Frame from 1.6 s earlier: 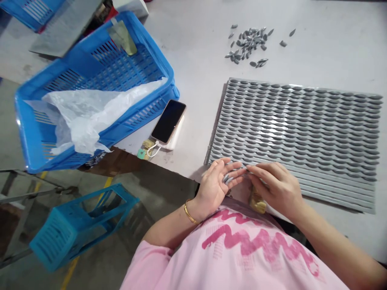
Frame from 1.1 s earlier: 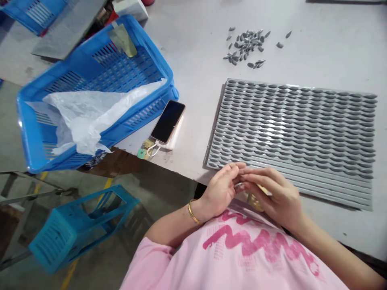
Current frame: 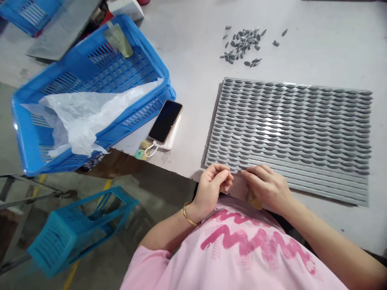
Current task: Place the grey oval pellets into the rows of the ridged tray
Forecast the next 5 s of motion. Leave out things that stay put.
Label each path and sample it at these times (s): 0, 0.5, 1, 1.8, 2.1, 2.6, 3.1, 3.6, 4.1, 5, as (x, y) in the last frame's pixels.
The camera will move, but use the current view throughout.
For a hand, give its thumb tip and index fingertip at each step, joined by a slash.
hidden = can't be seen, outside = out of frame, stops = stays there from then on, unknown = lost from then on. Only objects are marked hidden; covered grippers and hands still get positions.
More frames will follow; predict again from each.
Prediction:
few grey oval pellets: hidden hidden (232, 172) (241, 168) hidden hidden hidden hidden hidden hidden
left hand: (229, 171)/(228, 172) (232, 167)/(232, 168) (229, 155)/(233, 156) (234, 149)/(242, 151) (244, 149)/(253, 150) (224, 141)/(229, 140) (217, 134)/(222, 134) (203, 95)/(203, 97) (241, 67)/(226, 40) (239, 27)/(236, 27)
right hand: (251, 178)/(241, 174) (250, 178)/(239, 174) (250, 178)/(237, 170) (257, 176)/(252, 168) (256, 176)/(250, 171) (263, 161)/(256, 157) (263, 162)/(253, 157) (270, 101)/(274, 74) (255, 43)/(267, 30) (229, 46)/(234, 42)

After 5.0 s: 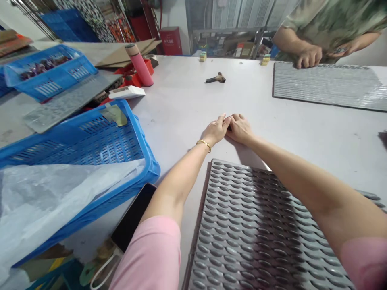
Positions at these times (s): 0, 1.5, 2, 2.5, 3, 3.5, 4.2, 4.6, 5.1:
handful of grey oval pellets: hidden (232, 131) (222, 139) outside outside outside outside outside outside
grey oval pellet: hidden (245, 115) (303, 155) outside hidden hidden hidden hidden hidden
left hand: (229, 118)/(226, 114) (234, 120)/(231, 124) (226, 127)/(230, 128) outside outside outside outside outside outside
right hand: (221, 128)/(225, 122) (245, 120)/(245, 124) (294, 160)/(289, 160) outside outside outside outside outside outside

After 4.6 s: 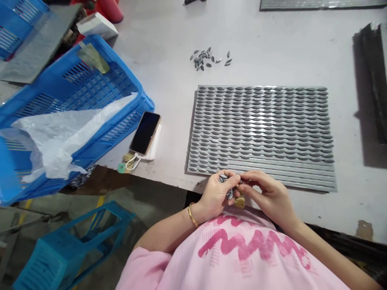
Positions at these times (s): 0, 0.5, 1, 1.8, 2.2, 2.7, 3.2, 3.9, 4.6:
handful of grey oval pellets: (227, 187) (232, 191) (230, 187) (219, 189) (225, 197) (231, 198) (233, 197) (230, 193) (237, 194)
left hand: (241, 176)/(236, 180) (241, 183)/(237, 180) (242, 175)/(236, 178) (221, 172)/(230, 175) (226, 177)/(238, 179) (231, 173)/(243, 189) (237, 177)/(238, 183) (240, 180)/(236, 179) (243, 184)/(244, 179)
right hand: (242, 186)/(239, 178) (263, 165)/(255, 162) (260, 169)/(253, 162) (245, 171)/(239, 170) (242, 167)/(233, 164) (241, 188)/(232, 182) (251, 169)/(245, 166) (253, 169)/(246, 166) (266, 174)/(261, 170)

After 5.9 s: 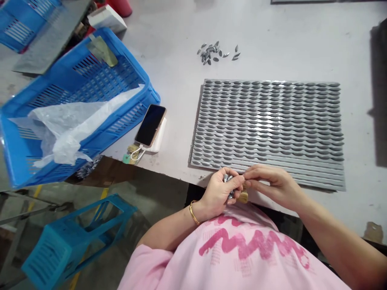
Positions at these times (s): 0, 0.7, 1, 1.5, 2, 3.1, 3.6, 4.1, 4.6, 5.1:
handful of grey oval pellets: (230, 186) (227, 189) (226, 188) (232, 177) (236, 186) (243, 187) (245, 188) (242, 189) (235, 191) (227, 189)
left hand: (246, 176)/(237, 178) (234, 175)/(232, 176) (234, 171)/(239, 171) (250, 174)/(243, 176) (239, 174)/(240, 169) (259, 173)/(259, 171) (248, 174)/(251, 173) (245, 177)/(251, 169) (241, 176)/(245, 175) (234, 174)/(236, 179)
right hand: (248, 183)/(240, 182) (246, 167)/(237, 163) (247, 169)/(242, 166) (250, 182)/(245, 179) (258, 169)/(248, 164) (262, 183)/(257, 177) (270, 169)/(261, 165) (264, 173)/(257, 167) (248, 178)/(245, 178) (246, 182)/(235, 177)

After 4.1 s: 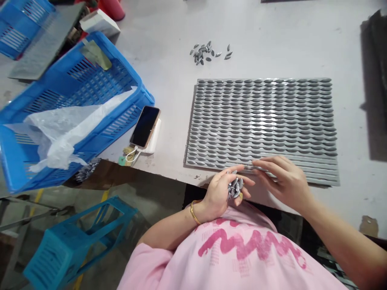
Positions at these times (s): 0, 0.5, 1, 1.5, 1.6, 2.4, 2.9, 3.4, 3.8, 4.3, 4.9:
handful of grey oval pellets: (235, 188) (229, 189) (221, 188) (223, 194) (220, 193) (220, 191) (223, 191) (224, 191) stops
left hand: (238, 176)/(244, 168) (234, 174)/(239, 174) (227, 173)/(230, 178) (228, 179)/(227, 179) (226, 176)/(229, 178) (227, 178)/(230, 174) (230, 182)/(232, 176) (234, 180)/(231, 178) (231, 182)/(232, 176) (228, 182)/(231, 174) (230, 179)/(232, 173)
right hand: (257, 171)/(250, 165) (241, 176)/(238, 176) (239, 181)/(229, 176) (238, 172)/(229, 165) (240, 170)/(230, 166) (239, 172)/(230, 165) (254, 179)/(246, 176) (247, 168)/(244, 167) (248, 169)/(245, 167) (248, 169)/(244, 168) (246, 173)/(241, 165)

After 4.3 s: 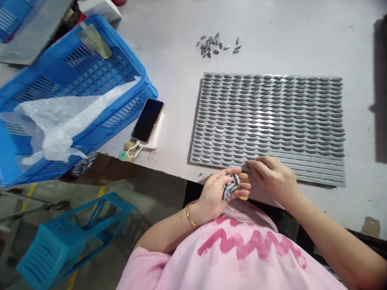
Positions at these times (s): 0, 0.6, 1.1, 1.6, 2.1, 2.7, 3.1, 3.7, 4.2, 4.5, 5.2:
handful of grey oval pellets: (230, 188) (233, 189) (236, 188) (237, 191) (232, 194) (225, 190) (222, 190) (222, 190) (231, 189) (232, 193) (234, 191)
grey oval pellet: (236, 179) (240, 179) (259, 181) (263, 165) hidden hidden hidden hidden hidden hidden hidden
grey oval pellet: hidden hidden hidden hidden hidden hidden hidden (232, 184) (247, 174) hidden hidden
left hand: (235, 181)/(238, 172) (238, 178)/(239, 172) (246, 185)/(246, 174) (249, 172)/(251, 176) (245, 175)/(241, 180) (231, 181)/(234, 175) (235, 181)/(232, 178) (232, 175)/(229, 181) (235, 174)/(242, 170) (239, 173)/(237, 178) (250, 179)/(246, 182)
right hand: (255, 168)/(251, 167) (254, 171)/(248, 163) (266, 182)/(264, 181) (268, 170)/(261, 167) (251, 183)/(244, 178) (247, 176)/(240, 170) (241, 178)/(235, 169) (245, 177)/(237, 171) (255, 180)/(251, 174) (259, 177)/(249, 171) (258, 186)/(249, 180)

